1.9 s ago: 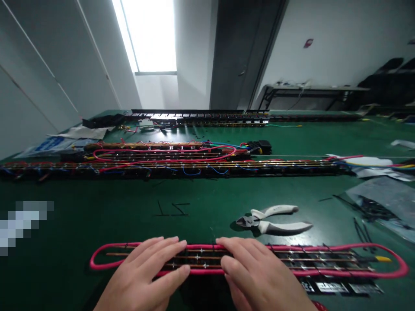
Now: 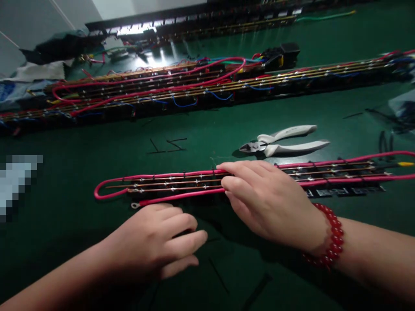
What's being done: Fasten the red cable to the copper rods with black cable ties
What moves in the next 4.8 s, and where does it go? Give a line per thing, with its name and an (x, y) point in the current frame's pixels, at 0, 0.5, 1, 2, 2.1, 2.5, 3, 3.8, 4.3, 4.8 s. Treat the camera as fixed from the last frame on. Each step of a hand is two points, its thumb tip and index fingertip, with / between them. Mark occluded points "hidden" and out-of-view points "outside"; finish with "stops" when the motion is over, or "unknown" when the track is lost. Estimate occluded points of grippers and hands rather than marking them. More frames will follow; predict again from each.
black cable tie: (211, 240) (211, 240) (211, 240) (217, 226) (217, 228) (218, 224) (216, 228) (205, 246) (208, 244) (235, 162)
left hand: (194, 250)/(204, 236) (180, 263)/(200, 263) outside (201, 245)/(221, 229) (201, 247)/(219, 233) (202, 252)/(220, 228) (201, 248)/(216, 228) (204, 241)/(203, 252) (197, 249)/(210, 259) (187, 220)/(197, 221)
right hand: (230, 191)/(222, 187) (227, 191)/(220, 185) (227, 191)/(219, 184) (228, 192)/(219, 185) (228, 192)/(219, 185) (227, 193)/(219, 186) (228, 193)/(219, 185) (215, 245)/(214, 244) (220, 247)/(207, 257) (239, 150)/(245, 147)

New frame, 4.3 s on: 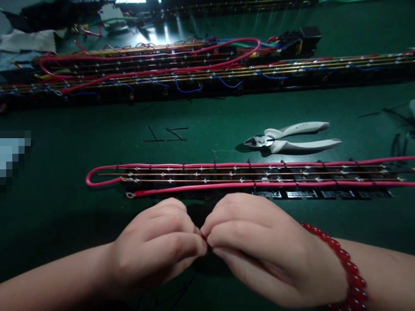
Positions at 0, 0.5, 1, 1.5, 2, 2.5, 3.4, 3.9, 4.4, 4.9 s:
copper rod assembly with red cable: (257, 175) (257, 175) (252, 181) (254, 184) (263, 185) (258, 183) stops
black cable tie: (205, 239) (242, 156) (229, 170) (217, 184) (222, 194) (216, 198) (217, 198) stops
left hand: (193, 244)/(206, 255) (184, 213)/(195, 215) (182, 198)/(191, 177) (202, 205)/(222, 204) (207, 206)/(221, 201) (210, 205)/(213, 202) (217, 201)/(208, 203) (219, 202)/(208, 203) (219, 201)/(209, 200) (221, 202)/(219, 178)
right hand: (219, 244)/(204, 254) (248, 142)/(255, 138) (233, 167)/(234, 165) (221, 180)/(219, 182) (229, 185)/(224, 187) (229, 195)/(221, 202) (226, 201)/(220, 207) (224, 202)/(220, 207) (225, 204)/(221, 209) (228, 197)/(224, 206)

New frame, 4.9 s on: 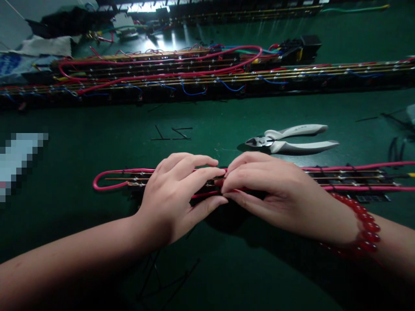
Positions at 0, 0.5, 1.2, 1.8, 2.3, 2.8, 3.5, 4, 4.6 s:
left hand: (223, 196)/(222, 174) (223, 195)/(219, 181) (215, 193)/(218, 185) (217, 203)/(213, 212) (220, 214)/(226, 215) (220, 217)/(225, 216) (219, 222)/(226, 219) (218, 225)/(229, 223) (222, 229)/(229, 226)
right hand: (229, 190)/(225, 199) (229, 191)/(223, 199) (229, 188)/(222, 193) (225, 198)/(217, 190) (226, 189)/(219, 183) (223, 191)/(223, 187) (227, 189)/(223, 189) (218, 186)/(225, 186) (227, 196)/(224, 189)

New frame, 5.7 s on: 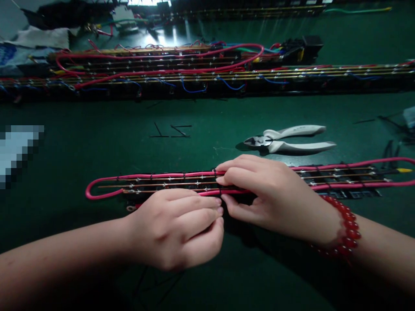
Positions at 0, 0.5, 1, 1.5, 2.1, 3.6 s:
copper rod assembly with red cable: (252, 181) (252, 181) (253, 181) (254, 180) (269, 176) (272, 179)
left hand: (216, 225)/(221, 225) (217, 226)/(219, 226) (216, 224)/(213, 224) (215, 227)/(216, 228) (212, 206)/(222, 197) (216, 295)/(226, 245)
right hand: (226, 190)/(227, 192) (224, 191)/(222, 190) (224, 190)/(221, 189) (223, 189)/(226, 189) (230, 190)/(220, 174) (221, 189)/(226, 175)

